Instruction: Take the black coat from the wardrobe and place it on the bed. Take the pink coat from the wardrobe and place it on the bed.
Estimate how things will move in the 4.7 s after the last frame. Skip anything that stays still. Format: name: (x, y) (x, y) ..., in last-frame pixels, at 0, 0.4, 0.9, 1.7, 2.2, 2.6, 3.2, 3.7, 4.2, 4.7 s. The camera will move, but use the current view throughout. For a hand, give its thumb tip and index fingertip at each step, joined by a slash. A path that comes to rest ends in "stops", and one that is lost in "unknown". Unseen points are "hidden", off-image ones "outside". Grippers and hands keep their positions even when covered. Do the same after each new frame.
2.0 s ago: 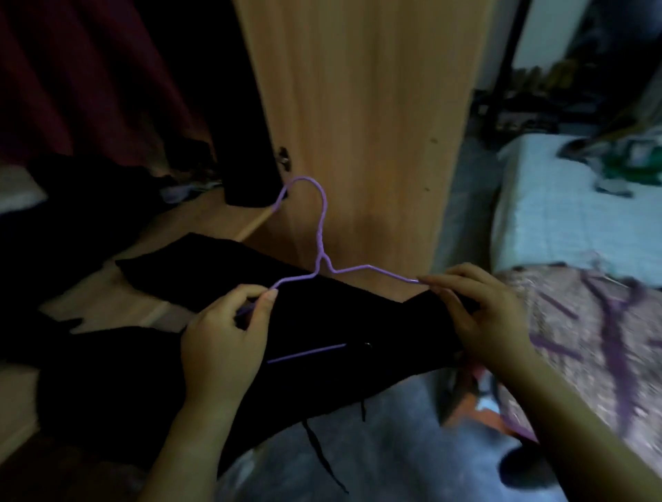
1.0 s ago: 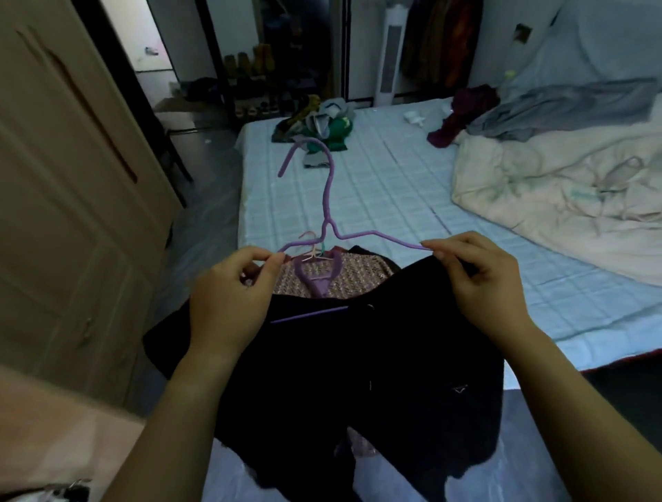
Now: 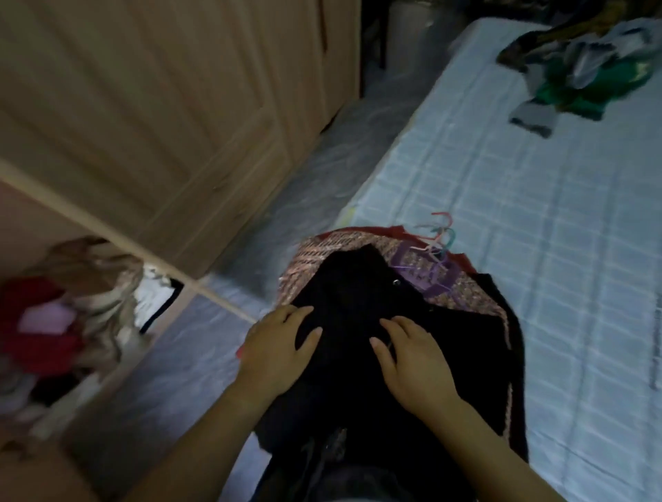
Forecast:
left hand: (319, 328)/(310, 312) (97, 386)/(110, 364) outside unknown
right hand: (373, 336)/(381, 322) (169, 360)/(194, 343) outside unknown

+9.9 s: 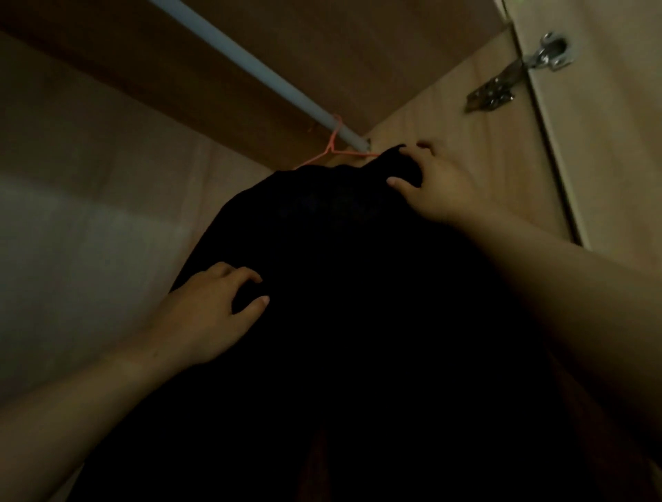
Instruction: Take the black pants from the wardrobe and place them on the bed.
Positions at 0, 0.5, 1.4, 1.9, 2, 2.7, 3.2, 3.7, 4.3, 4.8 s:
black pants on orange hanger: (341, 342) (348, 309) outside hidden hidden hidden hidden hidden hidden hidden
left hand: (268, 299)/(267, 278) (279, 250)/(277, 228) (181, 320)/(179, 296) outside unknown
right hand: (389, 177)/(401, 147) (393, 147)/(392, 145) (376, 377)/(378, 368) unknown

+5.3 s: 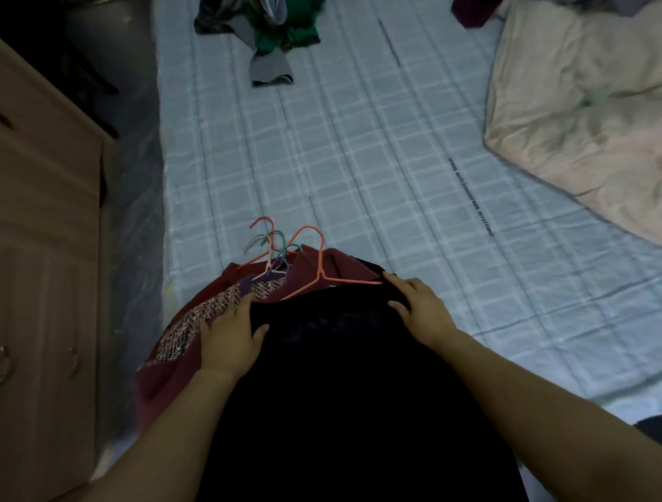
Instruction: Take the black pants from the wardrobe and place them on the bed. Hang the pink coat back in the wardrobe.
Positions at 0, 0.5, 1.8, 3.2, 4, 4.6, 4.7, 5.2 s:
black pants on orange hanger: (346, 409) (341, 408) outside (563, 238) (549, 237) stops
left hand: (264, 324)/(247, 294) (303, 421)/(304, 383) unknown
right hand: (390, 301)/(386, 273) (501, 455)/(508, 421) unknown

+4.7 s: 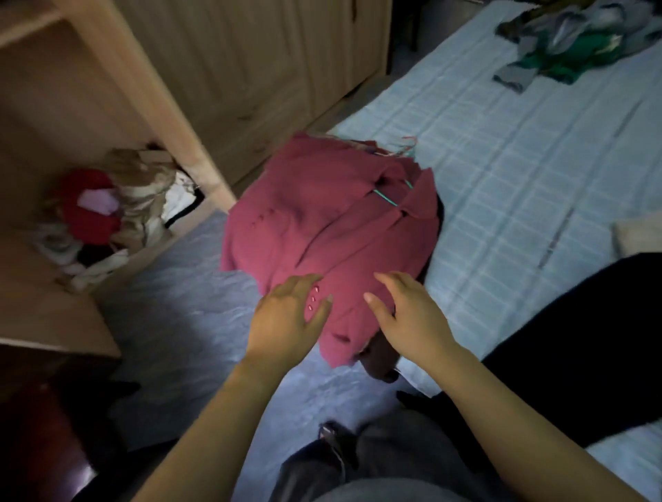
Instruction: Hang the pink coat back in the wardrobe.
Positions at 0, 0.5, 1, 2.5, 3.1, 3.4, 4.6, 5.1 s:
pink coat on teal hanger: (331, 238) (331, 238) (331, 238) (372, 321) outside outside outside outside
left hand: (329, 296)/(319, 278) (309, 187)/(308, 188) (350, 150)/(349, 159) (436, 259)/(440, 258) outside unknown
right hand: (367, 294)/(376, 279) (367, 199)/(378, 198) (417, 189)/(429, 187) (455, 386)/(487, 384) unknown

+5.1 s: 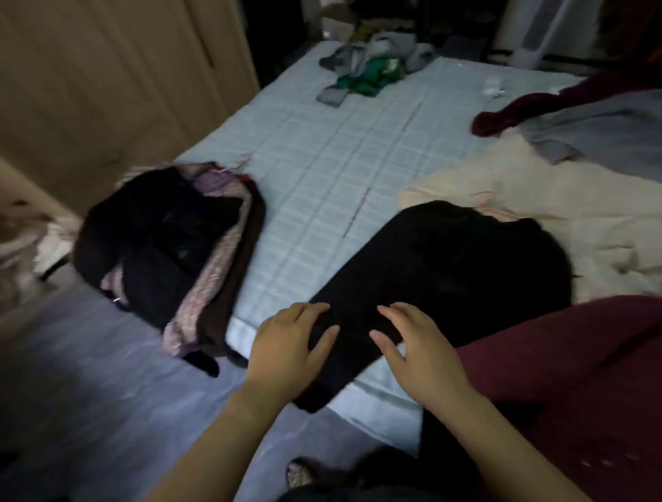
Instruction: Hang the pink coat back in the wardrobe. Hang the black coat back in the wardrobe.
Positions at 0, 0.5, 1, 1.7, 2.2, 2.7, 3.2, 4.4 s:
black drawstring pants on purple hanger: (150, 243) (150, 243) (150, 243) (172, 250) (142, 232) (87, 291) (133, 325) (376, 270)
left hand: (336, 326)/(327, 310) (54, 288)/(70, 284) (61, 185)/(80, 193) (185, 183)/(195, 179) (157, 170)/(163, 177) (89, 229)/(97, 230) (175, 226)/(163, 229) (358, 212)/(356, 214)
right hand: (374, 332)/(377, 308) (99, 279)/(128, 270) (127, 186)/(144, 183) (214, 202)/(227, 200) (173, 199)/(179, 198) (124, 321)/(132, 309) (228, 373)/(239, 352) (420, 238)/(429, 231)

